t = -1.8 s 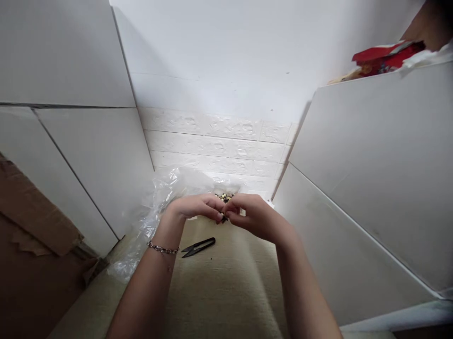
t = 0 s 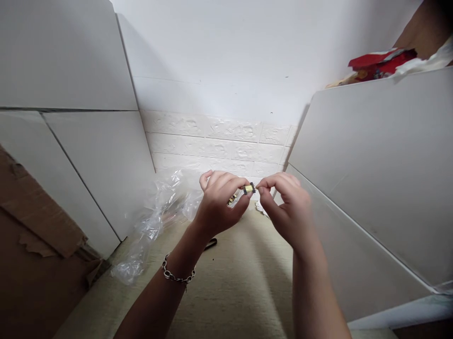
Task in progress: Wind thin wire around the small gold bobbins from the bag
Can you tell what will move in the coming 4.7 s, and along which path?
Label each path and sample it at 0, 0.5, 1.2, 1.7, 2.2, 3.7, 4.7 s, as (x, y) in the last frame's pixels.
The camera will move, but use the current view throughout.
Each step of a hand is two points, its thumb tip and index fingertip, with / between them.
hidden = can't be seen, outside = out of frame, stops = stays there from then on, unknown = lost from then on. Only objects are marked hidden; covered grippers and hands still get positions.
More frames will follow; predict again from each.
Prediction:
left hand: (248, 192)/(248, 191) (252, 195)/(251, 193) (246, 186)/(252, 194) (248, 186)/(255, 192) (251, 187)/(259, 189) (252, 186)/(259, 191) (255, 191)/(256, 185)
right hand: (262, 190)/(260, 195) (263, 191)/(259, 195) (261, 187)/(257, 193) (260, 189)/(251, 189) (258, 191)/(251, 190) (258, 190)/(252, 191) (268, 183)/(262, 177)

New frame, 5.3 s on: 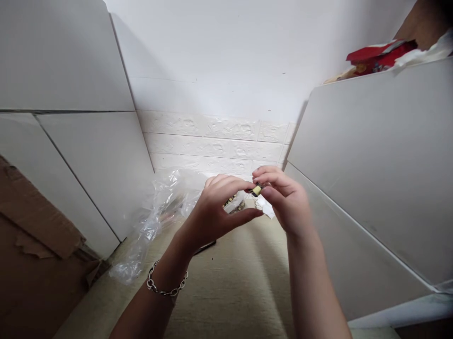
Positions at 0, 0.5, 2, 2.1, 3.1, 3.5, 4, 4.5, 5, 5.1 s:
small yellow and black bobbin: (256, 190) (250, 190) (243, 196) (243, 196) (248, 187) stops
left hand: (257, 215)/(261, 191) (246, 209)/(252, 193) (239, 196)/(250, 202) (240, 197)/(252, 200) (246, 182)/(253, 195) (243, 182)/(253, 192) (245, 183)/(253, 195) stops
right hand: (260, 189)/(254, 184) (254, 186)/(244, 184) (253, 193)/(250, 183) (254, 193)/(250, 188) (256, 189)/(253, 193) (259, 188)/(254, 192) (258, 192)/(247, 188) (255, 196)/(245, 190) (260, 197)/(250, 191) (259, 197)/(250, 190)

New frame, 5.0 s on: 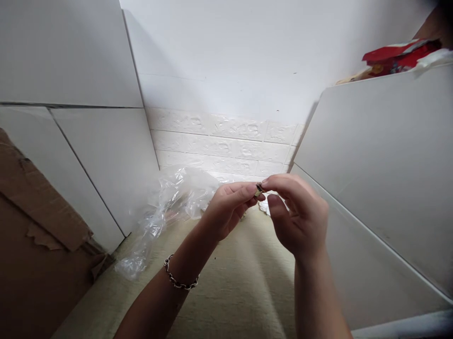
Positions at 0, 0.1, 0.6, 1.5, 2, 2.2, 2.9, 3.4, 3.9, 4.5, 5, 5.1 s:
small yellow and black bobbin: (258, 191) (258, 191) (258, 192) (259, 192) (259, 192) (257, 189) (259, 181) (249, 187) (246, 185) (244, 185) (240, 182) (240, 182)
left hand: (257, 186)/(265, 196) (257, 186)/(264, 196) (258, 187)/(266, 197) (259, 187)/(266, 197) (258, 187)/(267, 197) (256, 184)/(265, 197) (257, 198)/(257, 171) (254, 196)/(258, 182) (253, 194)/(253, 180) (253, 192)/(251, 181) (250, 189)/(245, 178) (249, 188)/(245, 176)
right hand: (270, 198)/(261, 192) (269, 198)/(261, 191) (266, 198)/(259, 192) (272, 197)/(263, 194) (269, 199)/(263, 194) (267, 194)/(261, 194) (262, 178)/(260, 183) (258, 179)/(256, 183) (258, 187)/(252, 185) (260, 185)/(256, 189) (268, 180)/(265, 184) (267, 179)/(263, 181)

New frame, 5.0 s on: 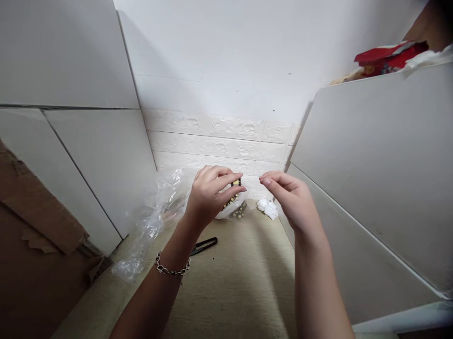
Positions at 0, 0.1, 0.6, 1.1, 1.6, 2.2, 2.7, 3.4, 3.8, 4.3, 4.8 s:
small yellow and black bobbin: (236, 182) (236, 181) (235, 178) (238, 181) (237, 180) (242, 182) (243, 181) (247, 184) (245, 183) (239, 178) (240, 179)
right hand: (264, 180)/(260, 184) (263, 179)/(259, 180) (249, 180)/(244, 179) (248, 181)/(244, 179) (247, 180)/(246, 179) (250, 177)/(247, 179) (254, 177)/(251, 180) (266, 173)/(265, 176) (269, 172)/(266, 174) (255, 180)/(247, 182) (256, 179)/(253, 183)

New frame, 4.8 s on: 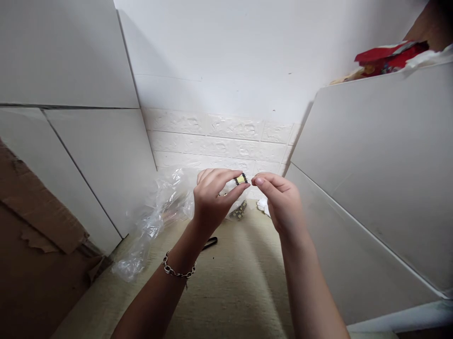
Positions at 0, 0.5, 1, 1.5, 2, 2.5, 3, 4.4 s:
small yellow and black bobbin: (241, 179) (243, 181) (245, 183) (245, 184) (247, 186) (246, 189) (251, 191) (241, 181)
left hand: (246, 184)/(242, 176) (248, 185)/(243, 178) (251, 187)/(246, 180) (252, 189)/(247, 182) (251, 191)/(249, 181) (249, 197)/(250, 185) (257, 197)/(256, 191) (247, 186)/(243, 180)
right hand: (256, 179)/(253, 183) (258, 178)/(256, 181) (260, 176)/(256, 181) (270, 172)/(267, 165) (259, 187)/(254, 193) (257, 191)/(253, 197) (262, 191)/(259, 199) (259, 186)/(257, 189)

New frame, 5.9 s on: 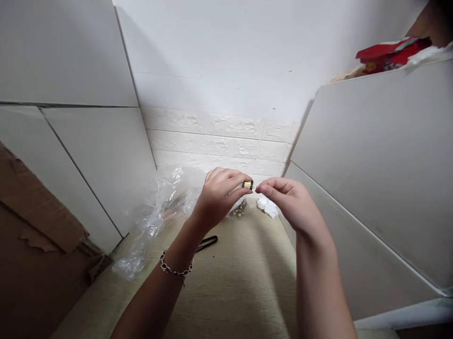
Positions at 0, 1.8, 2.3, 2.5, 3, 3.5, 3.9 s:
small yellow and black bobbin: (248, 185) (239, 177) (238, 178) (236, 176) (238, 180) (238, 179) (238, 176)
left hand: (252, 189)/(250, 182) (244, 184)/(241, 176) (243, 184)/(241, 176) (241, 185)/(240, 174) (242, 189)/(243, 176) (243, 187)/(244, 175) (244, 184)/(243, 172)

